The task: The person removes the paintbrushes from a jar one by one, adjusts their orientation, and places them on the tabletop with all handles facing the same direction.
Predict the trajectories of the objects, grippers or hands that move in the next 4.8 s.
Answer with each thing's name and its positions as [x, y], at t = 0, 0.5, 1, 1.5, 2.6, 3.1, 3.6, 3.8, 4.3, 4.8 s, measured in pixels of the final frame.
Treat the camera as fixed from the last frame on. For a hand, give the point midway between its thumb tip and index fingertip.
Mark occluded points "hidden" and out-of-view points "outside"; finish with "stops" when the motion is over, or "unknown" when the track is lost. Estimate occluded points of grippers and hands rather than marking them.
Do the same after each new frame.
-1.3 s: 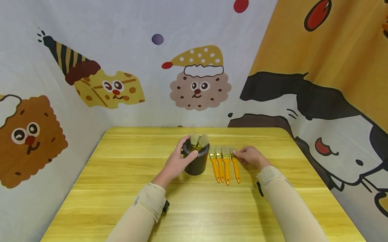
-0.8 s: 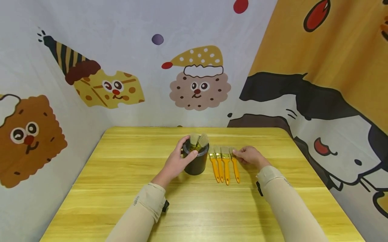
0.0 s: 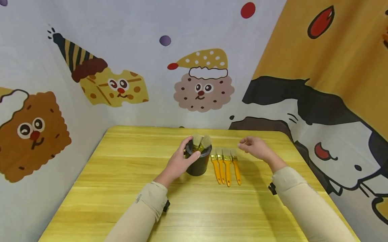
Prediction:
wide orange-handled paintbrush: [204, 146] [204, 146] [204, 146] [203, 145] [202, 143] [202, 143] [211, 129] [222, 122] [248, 149] [246, 164]
right hand: [240, 145] [217, 150] [209, 150] [209, 145] [205, 140] [207, 136] [220, 117] [233, 110] [253, 136] [250, 146]

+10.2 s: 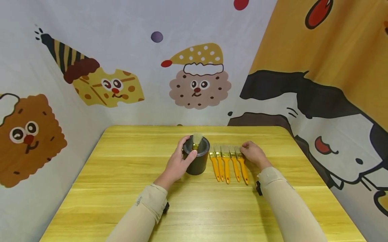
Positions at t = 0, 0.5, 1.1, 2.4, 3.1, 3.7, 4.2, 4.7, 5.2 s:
right hand: [243, 147] [243, 148] [248, 146] [212, 141] [210, 144] [207, 141] [203, 142] [194, 149] [192, 148]

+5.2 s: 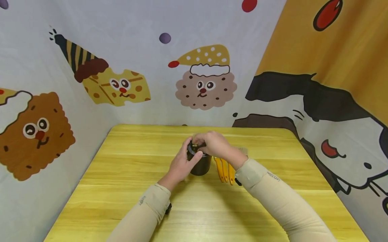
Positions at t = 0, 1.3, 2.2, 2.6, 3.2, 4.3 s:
orange-handled paintbrush: [196, 145] [237, 119] [253, 167] stops
right hand: [197, 148] [247, 103] [255, 151] stops

